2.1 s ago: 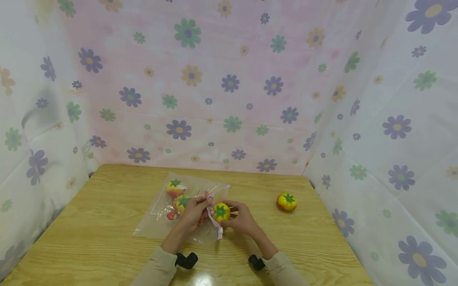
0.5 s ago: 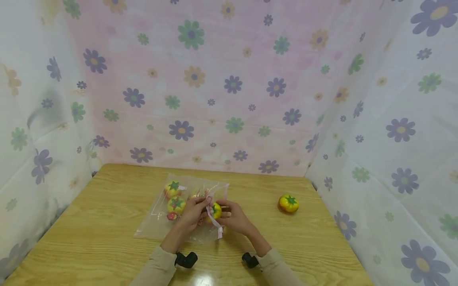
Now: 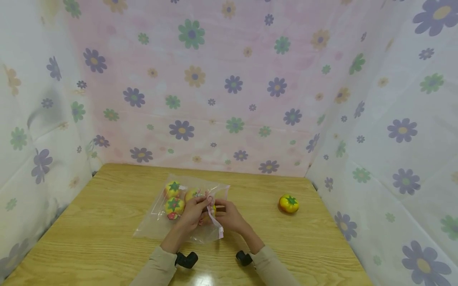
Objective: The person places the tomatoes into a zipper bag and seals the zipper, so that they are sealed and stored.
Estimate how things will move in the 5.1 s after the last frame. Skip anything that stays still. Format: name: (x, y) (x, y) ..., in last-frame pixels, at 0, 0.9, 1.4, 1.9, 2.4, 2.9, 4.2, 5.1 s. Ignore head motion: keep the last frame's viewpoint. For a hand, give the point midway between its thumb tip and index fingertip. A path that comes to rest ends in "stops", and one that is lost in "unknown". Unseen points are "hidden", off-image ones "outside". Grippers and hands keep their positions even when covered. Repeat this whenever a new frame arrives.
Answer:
right hand: (213, 209) (216, 211) (228, 209) (241, 205) (259, 198) (278, 196) (305, 201) (295, 202)

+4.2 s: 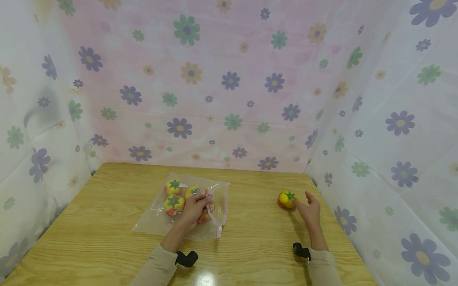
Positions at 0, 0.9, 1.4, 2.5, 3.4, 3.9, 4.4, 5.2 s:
red and yellow tomato: (288, 199) (287, 199) (286, 199) (281, 198) (270, 201) (262, 204) (250, 208) (238, 213)
right hand: (305, 197) (294, 198) (293, 199) (287, 198) (276, 199) (268, 203) (256, 207) (244, 211)

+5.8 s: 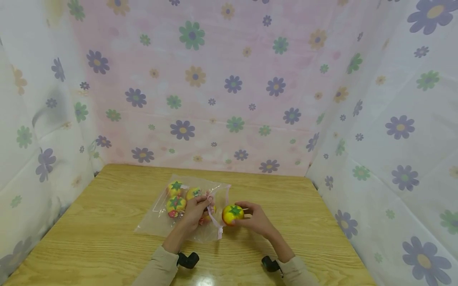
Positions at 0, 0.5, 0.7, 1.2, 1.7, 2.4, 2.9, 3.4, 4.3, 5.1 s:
red and yellow tomato: (233, 214) (227, 215) (225, 216) (226, 215) (224, 213) (219, 212) (213, 213) (211, 215) stops
right hand: (237, 214) (231, 216) (229, 216) (228, 216) (227, 212) (221, 213) (217, 212) (217, 211) (218, 211) (230, 212)

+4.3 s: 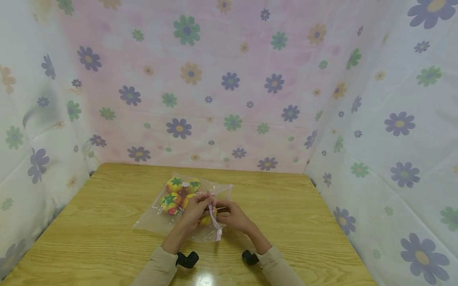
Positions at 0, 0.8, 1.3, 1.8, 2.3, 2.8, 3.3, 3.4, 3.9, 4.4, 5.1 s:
red and yellow tomato: (206, 216) (208, 217) (208, 217) (208, 217) (208, 217) (208, 217) (208, 217) (208, 217) (208, 216) (206, 213) (204, 205)
left hand: (218, 197) (219, 199) (220, 201) (220, 203) (219, 215) (223, 241) (225, 252) (224, 254) (217, 249) (217, 238) (207, 225)
right hand: (216, 211) (228, 212) (231, 211) (237, 208) (237, 199) (231, 195) (229, 193) stops

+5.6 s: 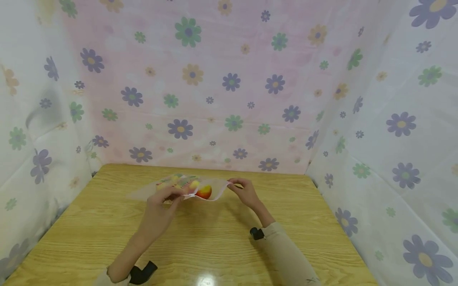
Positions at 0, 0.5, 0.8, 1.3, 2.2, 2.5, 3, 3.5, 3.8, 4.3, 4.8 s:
clear plastic zipper bag: (185, 189) (197, 179) (200, 182) (201, 195) (203, 196) (203, 196) (204, 196) (205, 197) stops
red and yellow tomato: (190, 187) (194, 182) (194, 187) (200, 201) (202, 204) (202, 204) (203, 204) stops
red and yellow tomato: (203, 191) (200, 175) (201, 172) (203, 180) (207, 184) (208, 183) (211, 184) (208, 186) (208, 188) stops
red and yellow tomato: (185, 189) (199, 194) (207, 197) (218, 221) (219, 224) stops
red and yellow tomato: (166, 186) (179, 189) (188, 198) (196, 220) (197, 224) stops
red and yellow tomato: (200, 187) (211, 187) (217, 186) (224, 204) (226, 207) stops
left hand: (188, 198) (171, 170) (164, 158) (164, 162) (171, 160) (174, 161) (178, 159) (181, 160) stops
right hand: (232, 186) (239, 168) (243, 158) (245, 162) (249, 163) (248, 159) (214, 159) (192, 161) (195, 158) (184, 164) (182, 165)

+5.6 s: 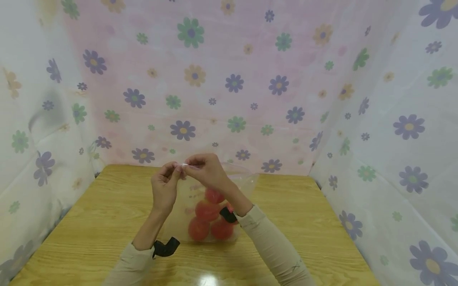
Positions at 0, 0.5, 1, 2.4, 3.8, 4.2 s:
clear plastic zipper bag: (209, 203) (207, 204) (201, 205) (196, 205) (199, 204) (208, 205)
red and yellow tomato: (208, 211) (207, 212) (202, 213) (197, 213) (199, 212) (209, 214)
red and yellow tomato: (222, 230) (220, 231) (215, 233) (211, 233) (212, 230) (221, 234)
red and yellow tomato: (199, 230) (195, 229) (190, 231) (185, 232) (187, 230) (195, 232)
red and yellow tomato: (230, 211) (231, 217) (226, 217) (222, 215) (224, 214) (232, 218)
left hand: (185, 167) (182, 165) (176, 165) (163, 163) (164, 165) (176, 163)
right hand: (186, 168) (195, 168) (205, 170) (236, 170) (247, 168) (253, 169)

